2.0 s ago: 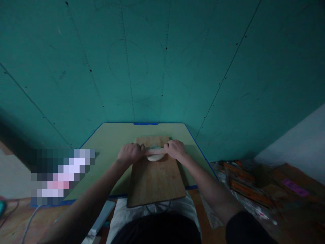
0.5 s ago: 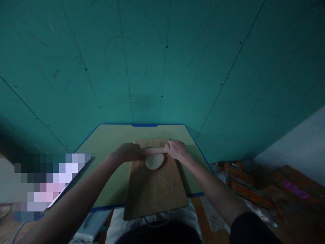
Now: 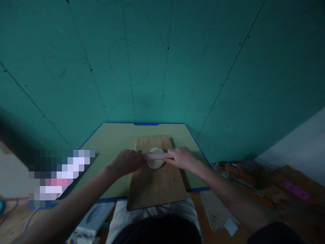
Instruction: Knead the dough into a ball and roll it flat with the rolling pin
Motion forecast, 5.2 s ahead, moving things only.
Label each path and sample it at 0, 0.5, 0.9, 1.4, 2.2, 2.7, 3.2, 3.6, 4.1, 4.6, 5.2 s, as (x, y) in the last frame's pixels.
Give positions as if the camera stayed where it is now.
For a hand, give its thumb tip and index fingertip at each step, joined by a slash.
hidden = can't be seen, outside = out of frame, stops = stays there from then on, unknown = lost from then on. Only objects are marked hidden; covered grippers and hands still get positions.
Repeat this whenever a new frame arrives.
left hand: (143, 161)/(141, 160) (149, 150)/(143, 155) (149, 150)/(147, 153) (145, 146)/(145, 150) (155, 160)/(155, 164) (156, 161)/(157, 169) (152, 152)/(155, 158) (150, 152)/(148, 157) (158, 173)/(150, 184) (161, 179)/(150, 188) (155, 191)/(149, 197)
right hand: (163, 159)/(169, 155) (160, 151)/(167, 153) (161, 153)/(166, 153) (164, 153)/(166, 152) (156, 158)/(159, 153) (156, 158)/(159, 155) (158, 156)/(163, 154) (162, 154)/(163, 153) (153, 175)/(155, 178) (156, 177)/(161, 182) (158, 189)/(163, 196)

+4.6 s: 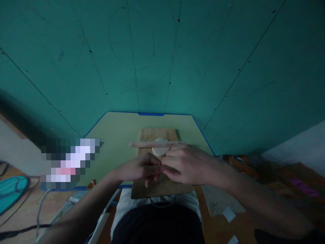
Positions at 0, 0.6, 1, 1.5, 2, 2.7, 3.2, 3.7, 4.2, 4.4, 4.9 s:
left hand: (166, 172)/(155, 180) (160, 184)/(153, 189) (167, 173)/(157, 182) (168, 183)/(160, 194) (168, 188)/(154, 199) (146, 143)/(147, 139) (148, 151)/(146, 151) (153, 150)/(148, 150) (161, 152)/(151, 150) (161, 152)/(151, 151) (159, 148)/(149, 158)
right hand: (161, 171)/(167, 176) (163, 182)/(168, 189) (160, 173)/(165, 179) (162, 188)/(166, 187) (161, 191)/(166, 189) (172, 140)/(170, 138) (174, 149)/(170, 147) (167, 149)/(171, 150) (161, 148)/(169, 152) (164, 151)/(168, 152) (167, 153)/(169, 153)

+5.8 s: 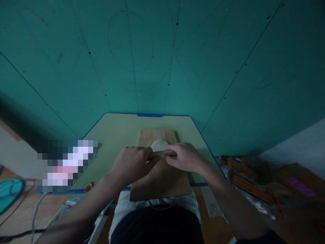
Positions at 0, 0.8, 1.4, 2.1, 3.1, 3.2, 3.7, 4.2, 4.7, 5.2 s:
wooden rolling pin: (158, 155) (159, 142) (160, 153) (159, 150) (155, 148) (155, 145) (156, 144) (156, 146) stops
left hand: (158, 157)/(148, 160) (150, 137)/(146, 143) (156, 162)/(151, 147) (157, 159)/(149, 143) (176, 164)/(166, 140) (179, 161)/(168, 137) (153, 146)/(145, 140) (155, 157)/(157, 146) (131, 149)/(132, 149) (125, 146)/(125, 148)
right hand: (166, 156)/(169, 159) (170, 134)/(169, 138) (169, 154)/(170, 142) (168, 152)/(168, 140) (164, 151)/(163, 134) (165, 150)/(162, 133) (159, 147)/(162, 135) (165, 152)/(161, 141) (167, 150)/(161, 141) (166, 149)/(162, 143)

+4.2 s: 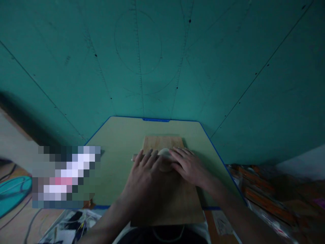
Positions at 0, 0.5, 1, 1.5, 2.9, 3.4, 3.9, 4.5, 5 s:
wooden rolling pin: (161, 158) (160, 158) (161, 158) (188, 136) (181, 141) (179, 144) (179, 143) (167, 155) (165, 152)
left hand: (161, 171)/(163, 157) (134, 160)/(135, 159) (127, 158)/(128, 159) (149, 154)/(151, 157) unknown
right hand: (172, 163)/(167, 151) (174, 161)/(168, 151) (173, 160)/(169, 153) (193, 146)/(190, 151) (189, 149)/(188, 154) (186, 151)/(185, 154) (187, 151)/(185, 155) (176, 157)/(178, 159) (177, 141)/(176, 144)

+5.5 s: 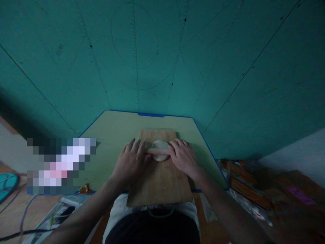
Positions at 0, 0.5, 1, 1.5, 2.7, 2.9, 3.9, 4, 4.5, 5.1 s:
wooden rolling pin: (158, 152) (160, 142) (159, 148) (159, 143) (157, 154) (158, 152) (158, 148) stops
left hand: (149, 154)/(145, 143) (148, 133)/(148, 136) (139, 139)/(142, 135) (144, 132)/(145, 130) (148, 159)/(145, 146) (149, 160)/(144, 150) (152, 148)/(149, 144) (152, 148)/(148, 143) (154, 149)/(148, 147) (154, 149)/(147, 146)
right hand: (169, 146)/(169, 147) (171, 130)/(168, 132) (180, 138)/(174, 139) (175, 131)/(169, 130) (174, 156)/(175, 145) (172, 154)/(173, 147) (170, 148)/(166, 143) (170, 148)/(167, 142) (169, 148)/(167, 143) (170, 152)/(169, 146)

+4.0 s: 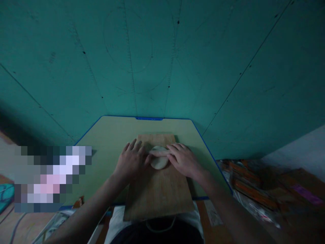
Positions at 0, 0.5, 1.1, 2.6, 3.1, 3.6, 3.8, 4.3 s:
wooden rolling pin: (156, 153) (156, 153) (157, 155) (158, 162) (156, 146) (156, 160) (156, 151) (158, 151)
left hand: (150, 154)/(146, 149) (152, 155)/(146, 153) (152, 155)/(144, 152) (147, 171)/(145, 158) (149, 138)/(145, 138) (154, 174)/(143, 156) (154, 152)/(143, 147) (159, 156)/(156, 147)
right hand: (168, 154)/(166, 147) (167, 154)/(165, 148) (169, 158)/(168, 151) (171, 175)/(171, 156) (163, 139)/(164, 138) (165, 168)/(166, 152) (161, 147)/(162, 140) (172, 179)/(174, 156)

